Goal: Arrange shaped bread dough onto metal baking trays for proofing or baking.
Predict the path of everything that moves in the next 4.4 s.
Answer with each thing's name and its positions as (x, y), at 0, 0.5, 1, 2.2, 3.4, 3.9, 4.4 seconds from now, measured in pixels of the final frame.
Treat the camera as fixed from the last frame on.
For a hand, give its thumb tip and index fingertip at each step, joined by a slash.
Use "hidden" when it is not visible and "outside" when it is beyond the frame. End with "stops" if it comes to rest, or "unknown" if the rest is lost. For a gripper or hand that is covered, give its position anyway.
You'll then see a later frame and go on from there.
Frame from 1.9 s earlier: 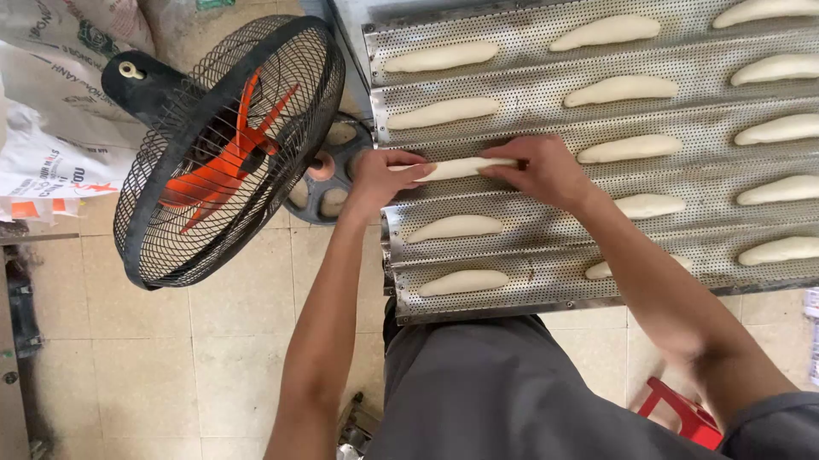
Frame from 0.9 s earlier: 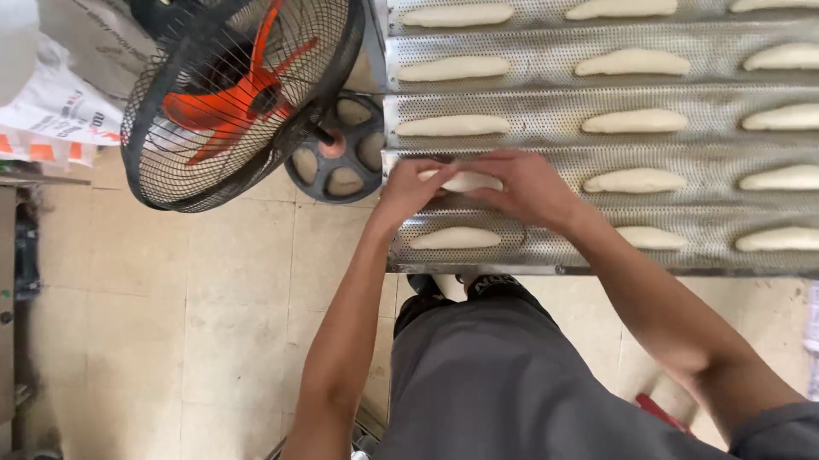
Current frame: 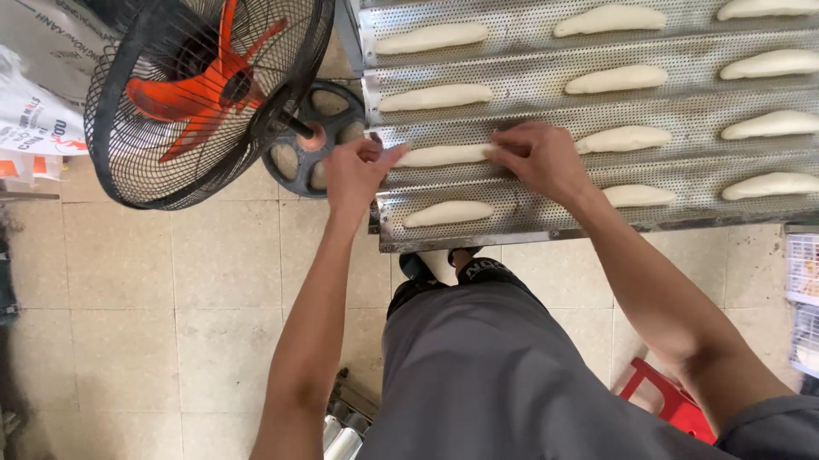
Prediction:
shaped dough log: (442, 155) (457, 126) stops
shaped dough log: (448, 213) (458, 202) (470, 174) (513, 149) stops
shaped dough log: (610, 19) (610, 19) (610, 19) (610, 19) (610, 19) outside outside
left hand: (405, 149)/(381, 155) (446, 173)/(460, 187) (458, 171)/(458, 158) (483, 39)/(481, 42) outside outside outside/(580, 2)
right hand: (489, 154)/(494, 138) (458, 215)/(442, 204) (494, 190)/(478, 160) outside outside outside (615, 22)/outside

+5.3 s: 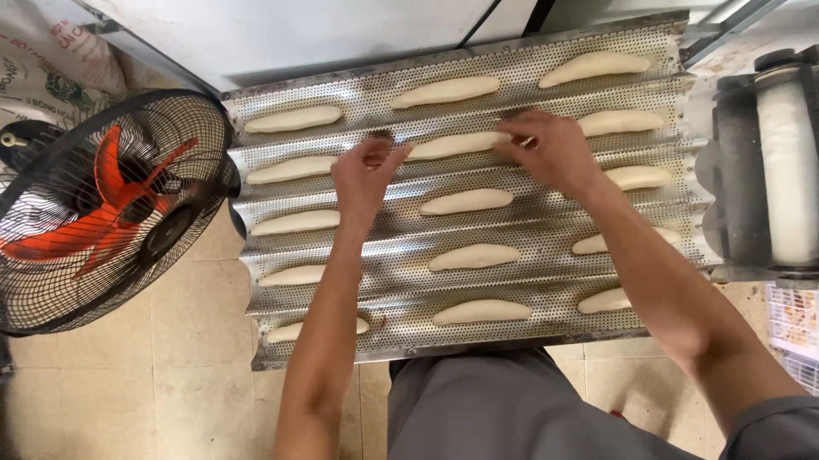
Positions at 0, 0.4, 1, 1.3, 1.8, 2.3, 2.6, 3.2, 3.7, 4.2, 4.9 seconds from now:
shaped dough log: (466, 202) (453, 207) (462, 195) (457, 200) (480, 146) stops
shaped dough log: (473, 257) (473, 257) (473, 257) (473, 257) (448, 255) (481, 242) (494, 242) (488, 247) (480, 212) stops
shaped dough log: (481, 312) (481, 312) (481, 312) (481, 312) (481, 312) (481, 312) (481, 312) (481, 312) (494, 295) (493, 275) (497, 261)
left hand: (411, 152)/(390, 147) (443, 179)/(448, 183) (441, 187)/(442, 182) (424, 199)/(407, 197) (440, 233)/(435, 225) (482, 244)/(474, 230) (466, 236)/(466, 227) (438, 248)/(426, 237) (480, 270)/(484, 268) (480, 262)/(476, 236) (427, 253)/(409, 248)
right hand: (494, 153)/(494, 131) (449, 219)/(435, 205) (489, 199)/(480, 177) (498, 201)/(499, 182) (447, 269)/(431, 251) (505, 256)/(495, 227) (525, 242)/(521, 225) (528, 252)/(526, 226) (489, 304)/(471, 290) (517, 281)/(502, 248) (558, 251)/(554, 231)

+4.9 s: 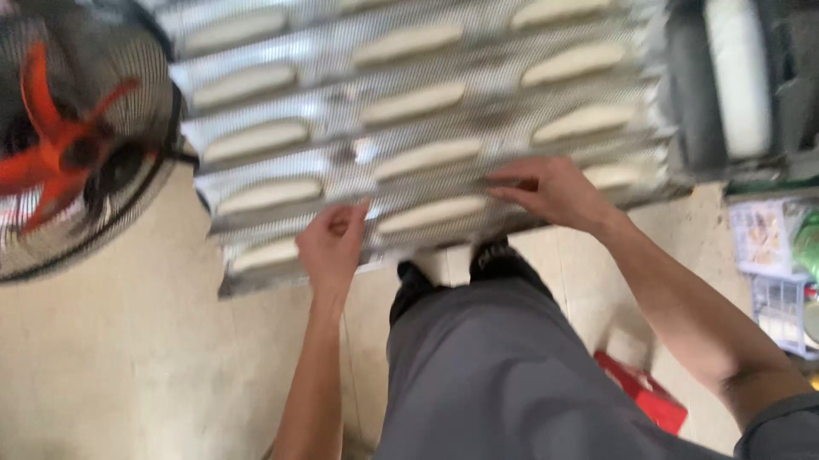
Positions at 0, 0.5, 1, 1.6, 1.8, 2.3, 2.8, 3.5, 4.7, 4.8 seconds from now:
shaped dough log: (561, 9) outside outside outside outside outside stops
shaped dough log: (572, 64) (572, 64) (572, 64) (572, 64) (572, 64) (507, 27) outside outside outside outside
shaped dough log: (582, 121) (582, 121) (582, 121) (582, 121) (582, 121) (582, 121) (582, 121) (582, 121) (594, 32) (596, 30)
left hand: (368, 210)/(353, 210) outside outside outside outside (487, 10)/(479, 20) outside (482, 34)/(453, 40) (498, 87)/(494, 86) (498, 94)/(480, 95)
right hand: (496, 192)/(491, 174) outside outside outside outside (501, 47)/(491, 39) (551, 19)/outside (581, 12)/outside (589, 78)/(583, 62) (591, 78)/(589, 59)

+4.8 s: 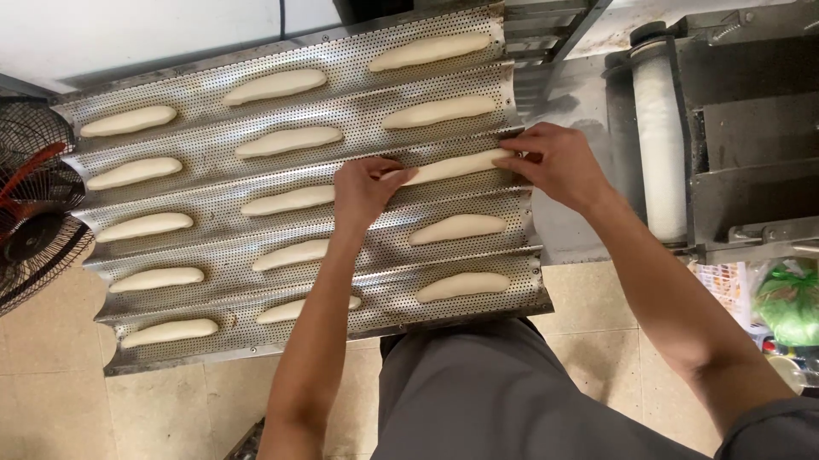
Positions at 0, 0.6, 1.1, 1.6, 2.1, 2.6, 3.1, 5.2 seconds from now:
perforated metal baguette tray: (310, 198) (310, 198) (310, 198) (310, 198) (310, 198) (310, 198) (310, 198) (316, 294)
shaped dough log: (454, 165) (443, 185) stops
shaped dough log: (458, 229) (458, 217) (467, 208) (463, 202) (461, 199) (451, 193) stops
shaped dough log: (462, 285) (462, 285) (462, 285) (462, 285) (462, 285) (451, 266) (467, 241) hidden
left hand: (415, 172)/(402, 167) (441, 194)/(438, 188) (469, 209)/(461, 197) (432, 206)/(432, 197) (415, 208)/(401, 198) (433, 235)/(442, 236) (451, 229)/(453, 218) (273, 340)/(306, 307)
right hand: (502, 163)/(502, 143) (461, 236)/(453, 212) (483, 224)/(474, 198) (494, 203)/(488, 186) (500, 202)/(499, 180) (450, 270)/(433, 251) (489, 247)/(477, 219) unknown

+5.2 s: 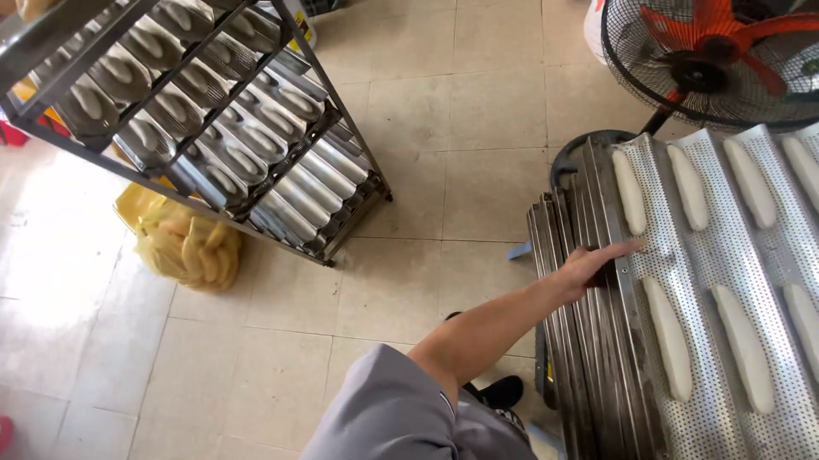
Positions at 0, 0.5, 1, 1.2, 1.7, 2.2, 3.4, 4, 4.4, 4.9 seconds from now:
perforated metal baguette tray: (729, 319) (657, 285) (517, 253) (502, 237) (442, 209) (350, 185) hidden hidden hidden hidden
left hand: (638, 249)/(626, 261) (537, 256)/(522, 253) (363, 278)/(383, 269) (353, 276)/(368, 267) (310, 274)/(329, 269) (347, 377)/(371, 368) outside/(817, 216) (778, 275)/(756, 251) outside outside

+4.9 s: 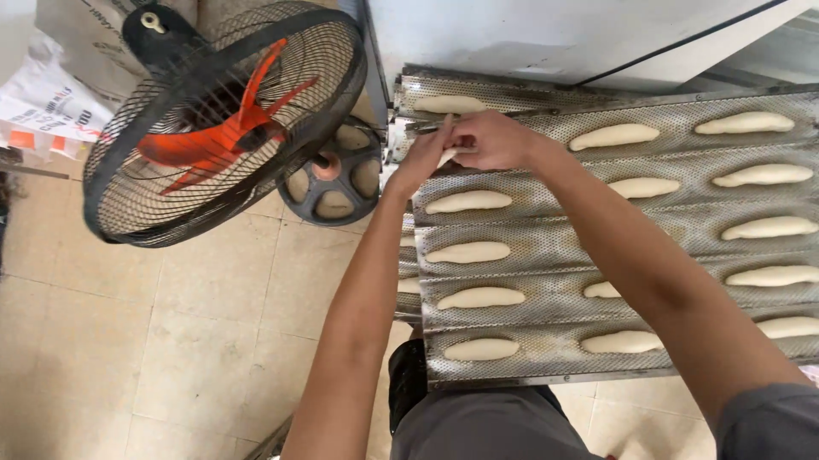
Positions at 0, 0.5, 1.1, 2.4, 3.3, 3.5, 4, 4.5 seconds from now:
shaped dough log: (450, 155) (471, 116) (469, 135) (461, 128) stops
shaped dough log: (468, 201) (468, 201) (468, 201) (455, 185) (458, 174) stops
shaped dough log: (467, 252) (467, 252) (467, 252) (467, 252) (467, 252) (434, 227) (450, 223) (477, 228)
left hand: (447, 121)/(459, 134) (444, 117)/(448, 115) (433, 147)/(418, 150) (456, 183)/(452, 175) (415, 182)/(401, 176) (422, 208)/(421, 201) (451, 222)/(442, 210) (435, 219)/(434, 216)
right hand: (457, 164)/(453, 152) (478, 139)/(471, 124) (497, 155)/(494, 135) (471, 195)/(465, 180) (477, 209)/(477, 195) (436, 240)/(422, 224) (474, 239)/(466, 214) (512, 228)/(512, 211)

